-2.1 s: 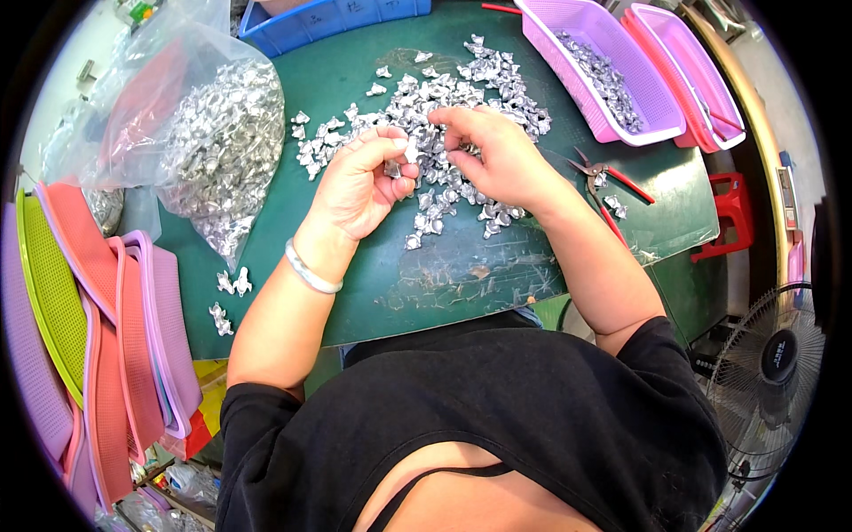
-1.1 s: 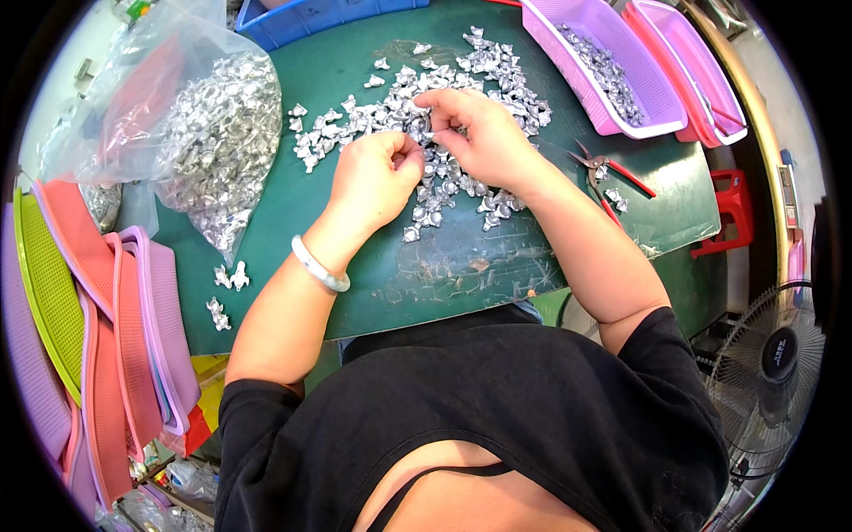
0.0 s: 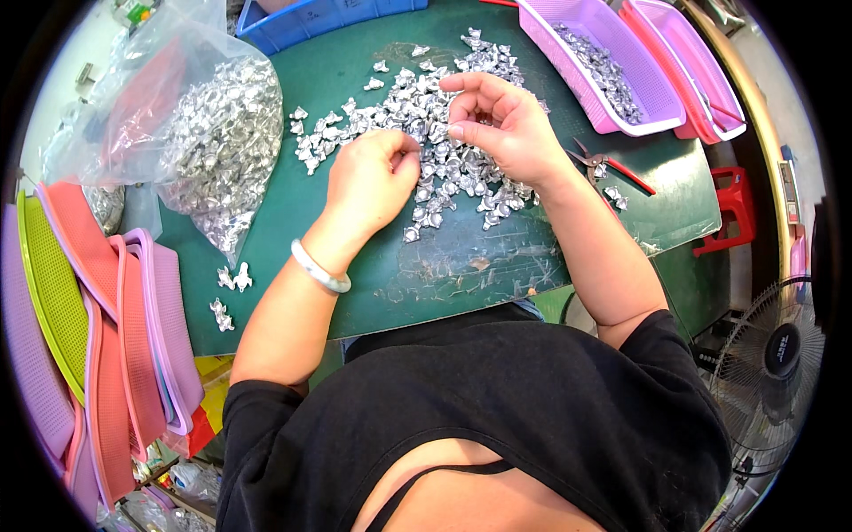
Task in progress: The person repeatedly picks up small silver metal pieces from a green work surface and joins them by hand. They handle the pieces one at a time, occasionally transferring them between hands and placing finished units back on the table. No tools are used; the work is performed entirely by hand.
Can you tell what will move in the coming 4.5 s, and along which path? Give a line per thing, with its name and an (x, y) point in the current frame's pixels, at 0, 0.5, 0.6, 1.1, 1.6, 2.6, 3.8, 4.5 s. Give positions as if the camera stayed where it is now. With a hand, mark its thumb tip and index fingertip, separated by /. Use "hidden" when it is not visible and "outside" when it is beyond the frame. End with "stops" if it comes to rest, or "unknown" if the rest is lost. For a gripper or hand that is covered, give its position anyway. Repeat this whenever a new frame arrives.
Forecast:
handful of silver metal pieces: hidden (399, 179) (397, 179) (387, 169) (378, 160) (392, 186) (382, 197) (389, 193)
small silver metal piece: hidden (431, 137) (429, 139) (424, 137) (376, 144) hidden hidden hidden
left hand: (416, 158)/(413, 156) (418, 143)/(424, 146) (418, 143)/(422, 142) (415, 142)/(418, 135) (374, 129)/(385, 126) (402, 154)/(417, 153) (396, 158)/(402, 166) (398, 162)/(408, 150)
right hand: (453, 132)/(441, 89) (449, 142)/(434, 101) (447, 143)/(434, 101) (450, 149)/(430, 106) (442, 167)/(411, 138) (453, 145)/(429, 115) (436, 155)/(420, 119) (433, 156)/(419, 111)

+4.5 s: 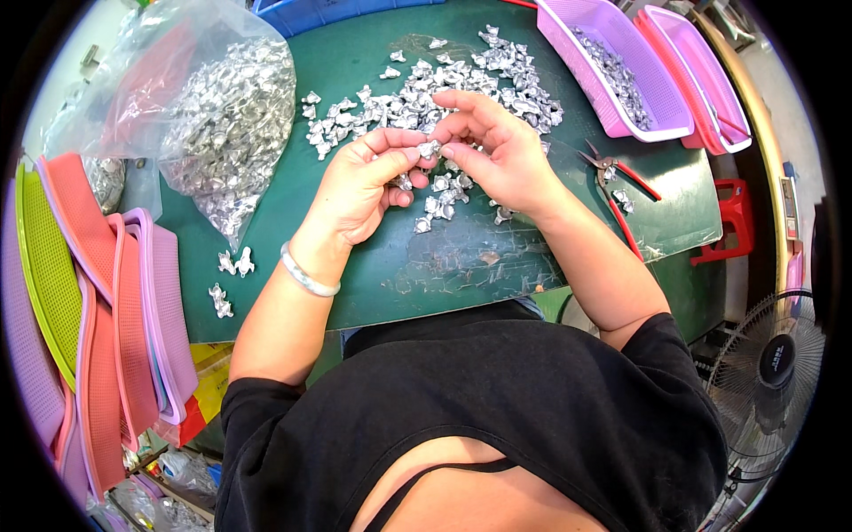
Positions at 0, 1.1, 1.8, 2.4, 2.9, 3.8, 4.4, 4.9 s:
handful of silver metal pieces: (402, 182) (398, 202) (399, 194) (400, 188) (389, 175) (373, 216) (373, 250) (381, 262)
small silver metal piece: hidden (434, 163) (434, 148) (433, 147) (404, 143) hidden hidden hidden
left hand: (413, 151)/(423, 140) (427, 163)/(427, 170) (423, 151)/(425, 152) (416, 146)/(423, 149) (392, 139)/(408, 150) (393, 180)/(399, 183) (388, 213)/(395, 211) (397, 222)/(401, 228)
right hand: (449, 147)/(438, 102) (449, 158)/(433, 121) (449, 149)/(437, 106) (452, 151)/(441, 98) (456, 166)/(439, 136) (456, 220)/(414, 203) (442, 224)/(411, 199) (428, 233)/(392, 188)

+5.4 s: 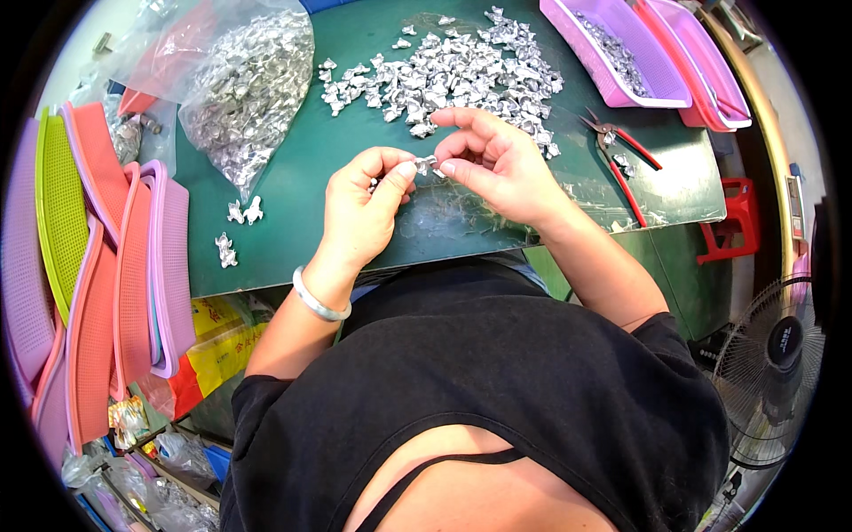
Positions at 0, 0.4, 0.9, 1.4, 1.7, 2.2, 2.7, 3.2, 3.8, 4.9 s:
handful of silver metal pieces: (375, 185) (389, 196) (388, 196) (411, 213) (410, 212) (417, 213) (399, 198) (404, 203) (424, 214) (405, 200)
small silver metal piece: (425, 162) (430, 165) (406, 173) hidden hidden hidden hidden hidden hidden hidden
small silver metal piece: (444, 169) (444, 169) (444, 169) (434, 174) (435, 170) (437, 173) (409, 178) hidden hidden hidden
small silver metal piece: hidden hidden hidden hidden hidden hidden (460, 161) (465, 174) (451, 175) hidden
left hand: (410, 166)/(414, 163) (415, 167)/(424, 161) (390, 164)/(404, 160) (422, 175)/(428, 180) (423, 177)/(430, 178) (425, 176)/(436, 166) (394, 169)/(412, 167) (407, 168)/(420, 168) (437, 173)/(446, 184) (409, 176)/(420, 163)
right hand: (447, 165)/(435, 123) (451, 162)/(443, 117) (456, 176)/(434, 136) (449, 178)/(430, 128) (456, 175)/(445, 117) (456, 178)/(453, 119) (473, 169)/(450, 128) (474, 177)/(450, 137) (467, 182)/(461, 130) (469, 152)/(444, 118)

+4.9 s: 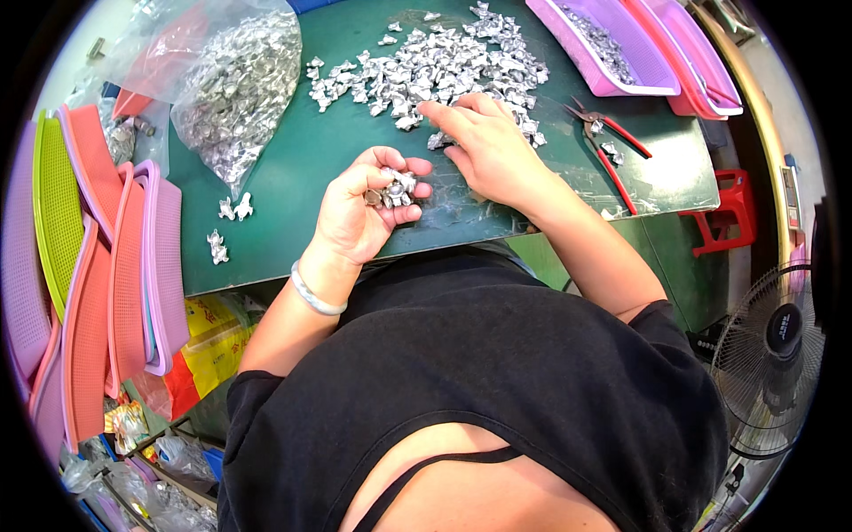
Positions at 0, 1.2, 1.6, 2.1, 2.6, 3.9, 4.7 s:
handful of silver metal pieces: (391, 192) (410, 204) (411, 204) (408, 198) (397, 195) (409, 198) (374, 186)
small silver metal piece: (437, 140) (426, 157) (427, 161) (427, 167) hidden hidden hidden
small silver metal piece: hidden hidden hidden hidden (448, 139) (430, 160) hidden
left hand: (394, 168)/(405, 155) (416, 162)/(430, 171) (412, 162)/(427, 171) (402, 154)/(424, 166) (393, 157)/(409, 163) (413, 154)/(424, 160) (372, 148)/(383, 152)
right hand: (455, 144)/(429, 110) (448, 143)/(433, 113) (445, 153)/(434, 114) (445, 160)/(435, 112) (459, 140)/(442, 109) (446, 157)/(436, 110) (418, 121)/(392, 87)

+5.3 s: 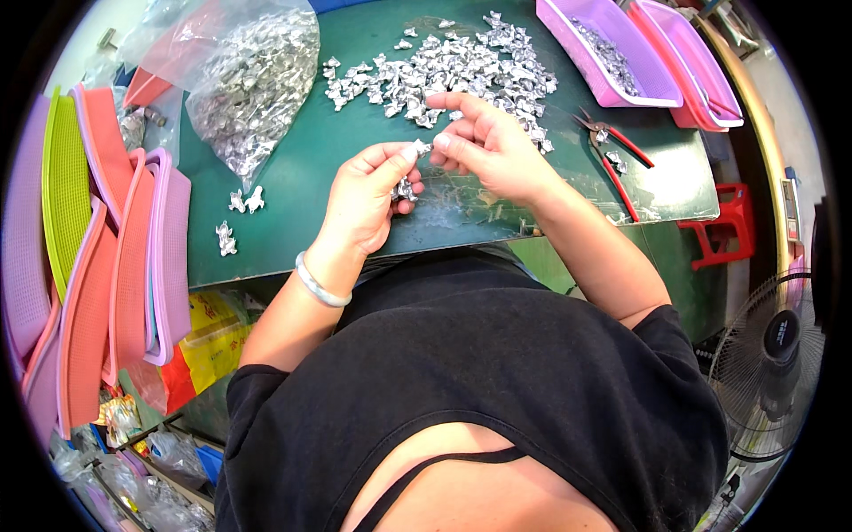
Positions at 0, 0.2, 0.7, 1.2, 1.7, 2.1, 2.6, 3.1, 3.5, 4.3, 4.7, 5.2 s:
handful of silver metal pieces: (403, 190) (409, 193) (410, 197) (411, 199) (412, 203) (413, 205) (407, 201) (412, 198) outside hidden hidden hidden
small silver metal piece: hidden hidden hidden hidden hidden hidden hidden hidden hidden (467, 131) (469, 135) (493, 133)
left hand: (410, 150)/(416, 153) (418, 155)/(424, 148) (418, 158)/(424, 144) (422, 160)/(426, 150) (429, 166)/(428, 149) (426, 167)/(429, 160) (415, 161)/(426, 161) (415, 148)/(427, 161) unknown
right hand: (441, 144)/(430, 106) (440, 149)/(431, 111) (443, 157)/(440, 107) (442, 158)/(438, 112) (442, 160)/(442, 112) (445, 162)/(446, 108) (448, 164)/(446, 108) (445, 170)/(446, 107) (466, 152)/(464, 116) (515, 126)/(510, 98) (505, 134)/(501, 111) (505, 132)/(500, 103)

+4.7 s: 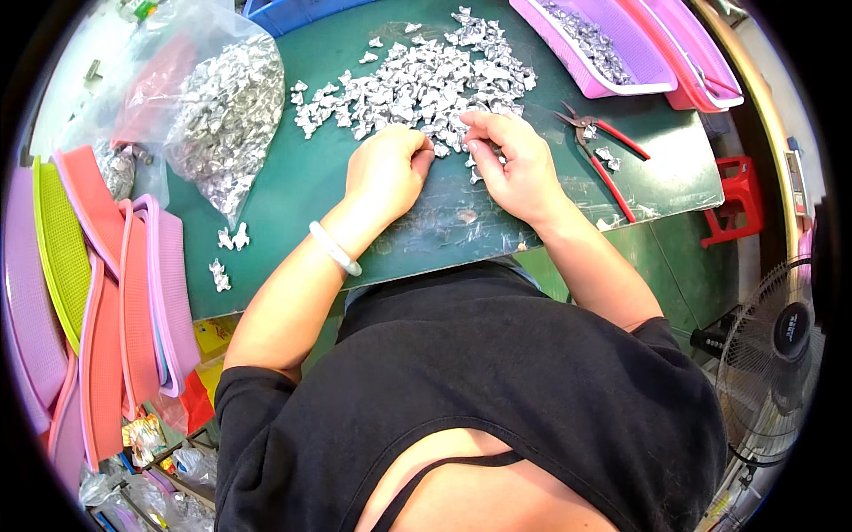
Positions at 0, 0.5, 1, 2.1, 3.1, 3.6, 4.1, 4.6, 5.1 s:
small silver metal piece: (441, 149) (461, 148) (462, 154) (465, 158) (426, 207) (421, 205) (427, 209) hidden hidden
left hand: (428, 156)/(425, 151) (446, 159)/(446, 157) (448, 153)/(451, 150) (448, 156)/(451, 170) (442, 170)/(450, 177) (442, 164)/(449, 182) (450, 172)/(452, 178) (452, 167)/(453, 173) (455, 178)/(454, 175)
right hand: (479, 144)/(470, 121) (475, 145)/(469, 112) (479, 149)/(475, 108) (482, 156)/(477, 119) (484, 173)/(467, 134) (480, 171)/(466, 132) (478, 173)/(468, 132) (519, 122)/(515, 86) (529, 129)/(522, 98)

